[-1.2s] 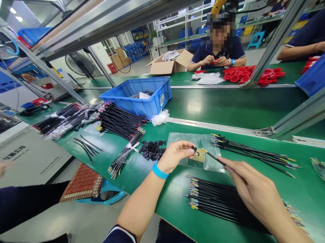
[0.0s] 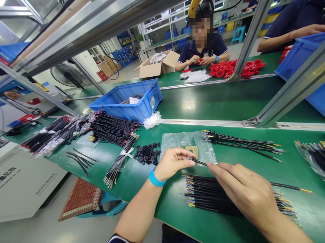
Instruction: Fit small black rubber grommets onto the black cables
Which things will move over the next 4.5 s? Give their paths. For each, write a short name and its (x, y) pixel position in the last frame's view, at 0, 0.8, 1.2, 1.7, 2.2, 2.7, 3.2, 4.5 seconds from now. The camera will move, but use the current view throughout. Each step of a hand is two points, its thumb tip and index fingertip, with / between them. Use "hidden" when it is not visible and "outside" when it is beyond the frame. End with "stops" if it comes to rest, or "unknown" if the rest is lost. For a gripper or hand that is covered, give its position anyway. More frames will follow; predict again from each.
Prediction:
black cable with colored wire ends: (247, 178) (238, 183) (236, 182) (231, 182) (248, 157) (241, 142) hidden hidden
small black rubber grommet: (193, 159) (202, 171) (202, 170) (203, 174) (223, 151) (218, 140) hidden hidden
black cable with colored wire ends: hidden hidden hidden hidden hidden hidden (231, 182) (227, 175)
small black rubber grommet: hidden hidden hidden hidden hidden hidden (159, 136) (182, 146)
left hand: (198, 164)/(194, 158) (207, 177)/(203, 170) (208, 179)/(204, 163) (207, 180)/(206, 171) (153, 140)/(153, 140) (159, 146)/(159, 147) (159, 140)/(160, 135) (182, 150)/(182, 143)
right hand: (221, 171)/(210, 165) (210, 174)/(204, 173) (212, 173)/(206, 174) (209, 176)/(203, 176) (233, 158)/(229, 152) (220, 142)/(223, 141) (211, 179)/(210, 181) (212, 167)/(199, 156)

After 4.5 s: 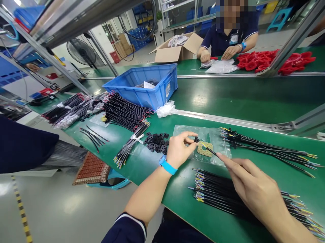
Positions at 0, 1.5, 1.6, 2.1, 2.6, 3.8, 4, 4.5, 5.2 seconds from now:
black cable with colored wire ends: (253, 180) (267, 181) (269, 181) (266, 189) (263, 187) hidden hidden hidden hidden
small black rubber grommet: (197, 140) (218, 155) (220, 157) (227, 171) (228, 171) hidden hidden hidden hidden
black cable with colored wire ends: hidden hidden hidden hidden hidden (248, 183) (246, 182) (260, 178) (266, 182)
small black rubber grommet: hidden hidden hidden hidden hidden hidden (169, 143) (174, 130) (191, 135)
left hand: (196, 144)/(198, 137) (218, 156)/(218, 151) (222, 160)/(219, 153) (233, 178)/(225, 169) (234, 181)/(228, 168) (172, 142)/(169, 140) (170, 146)/(169, 142) (174, 133)/(177, 133) (193, 135)/(196, 128)
right hand: (232, 167)/(219, 153) (242, 169)/(235, 158) (243, 172)/(239, 160) (237, 175)/(232, 173) (236, 176)/(230, 172) (222, 178)/(220, 177) (226, 173)/(224, 172) (229, 161)/(225, 158) (242, 165)/(235, 152)

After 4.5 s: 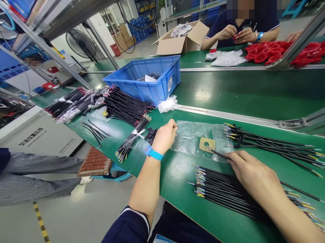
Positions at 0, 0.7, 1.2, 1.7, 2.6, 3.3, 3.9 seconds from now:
black cable with colored wire ends: (264, 175) (272, 180) (273, 188) (269, 181) (275, 182) (283, 187) (286, 199)
small black rubber grommet: (176, 126) (193, 131) (210, 142) (211, 141) (214, 148) (221, 155) (225, 157)
left hand: (175, 128)/(178, 129) (195, 131)/(199, 124) (212, 142)/(205, 140) (213, 143)/(203, 145) (219, 151)/(204, 150) (231, 168)/(214, 154) (230, 164)/(224, 156)
right hand: (232, 158)/(227, 155) (246, 163)/(239, 149) (252, 167)/(254, 156) (249, 166)/(248, 157) (273, 181)/(242, 169) (254, 172)/(245, 163) (254, 176)/(245, 170)

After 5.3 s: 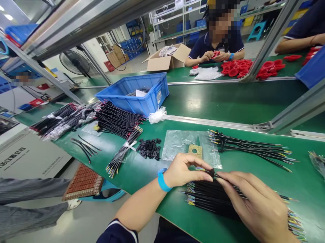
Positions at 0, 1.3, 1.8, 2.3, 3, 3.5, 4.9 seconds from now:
black cable with colored wire ends: hidden hidden hidden (226, 191) (246, 179) (245, 179) (259, 194)
small black rubber grommet: hidden hidden hidden hidden (172, 136) (180, 142) (197, 159)
left hand: (216, 181)/(211, 171) (158, 139)/(157, 137) (160, 137)/(159, 141) unknown
right hand: (223, 177)/(220, 174) (219, 183)/(216, 178) (206, 180)/(209, 175) (202, 199)/(205, 195) (217, 165)/(213, 162) (221, 166)/(214, 159) (241, 189)/(219, 170)

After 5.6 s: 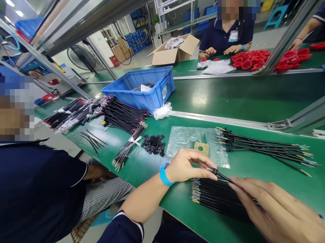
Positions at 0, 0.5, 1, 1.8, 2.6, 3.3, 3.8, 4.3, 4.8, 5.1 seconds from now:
black cable with colored wire ends: (262, 196) (256, 197) (255, 200) (290, 176) hidden hidden hidden hidden hidden hidden
small black rubber grommet: (215, 171) (220, 180) (221, 181) (244, 159) hidden hidden hidden hidden hidden hidden
black cable with colored wire ends: hidden hidden hidden hidden hidden (250, 175) (258, 177) (258, 175) (261, 181) (263, 181)
small black rubber grommet: hidden hidden hidden hidden hidden (169, 129) (175, 129) (192, 139) (198, 146) (200, 148)
left hand: (222, 184)/(215, 171) (223, 191)/(218, 178) (226, 192)/(218, 179) (169, 129)/(168, 126) (164, 137)/(162, 136) (170, 133)/(171, 130) (178, 133)/(177, 130) (195, 143)/(191, 139) (201, 150)/(198, 146) (205, 152)/(199, 146)
right hand: (242, 187)/(233, 177) (233, 186)/(227, 184) (228, 185)/(223, 183) (256, 168)/(252, 162) (223, 178)/(221, 174) (223, 164)/(219, 160) (226, 162)/(221, 160) (236, 165)/(227, 152) (239, 170)/(227, 158) (250, 174)/(228, 163)

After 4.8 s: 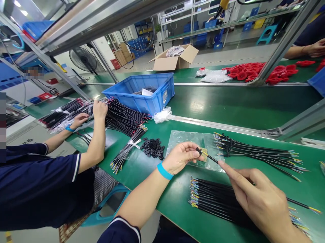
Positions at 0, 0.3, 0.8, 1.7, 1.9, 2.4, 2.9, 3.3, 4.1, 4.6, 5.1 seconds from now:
black cable with colored wire ends: (256, 184) (258, 184) (276, 196) (255, 193) (253, 192) (251, 197) (276, 178) (258, 152) hidden hidden hidden
small black rubber grommet: (198, 150) (200, 152) (206, 160) (218, 175) (218, 176) (219, 182) (229, 162) (232, 146) hidden hidden hidden
black cable with colored wire ends: hidden hidden hidden hidden hidden hidden hidden hidden (237, 189) (250, 185) (254, 183)
small black rubber grommet: hidden hidden hidden hidden hidden hidden hidden hidden (163, 138) (170, 135) (178, 136)
left hand: (201, 154)/(198, 150) (204, 156)/(198, 150) (212, 168)/(204, 160) (225, 184)/(218, 173) (225, 186)/(222, 173) (219, 190)/(221, 181) (208, 169)/(207, 154) (160, 128)/(160, 127) (164, 140)/(164, 140) (171, 137)/(172, 135) (180, 139)/(180, 137)
right hand: (236, 174)/(225, 162) (246, 178)/(226, 166) (243, 181)/(226, 168) (227, 180)/(221, 178) (227, 181)/(220, 179) (225, 185)/(214, 184) (240, 171)/(234, 165) (239, 149)/(238, 145) (220, 186)/(220, 189) (226, 172)/(215, 165) (231, 172)/(215, 164)

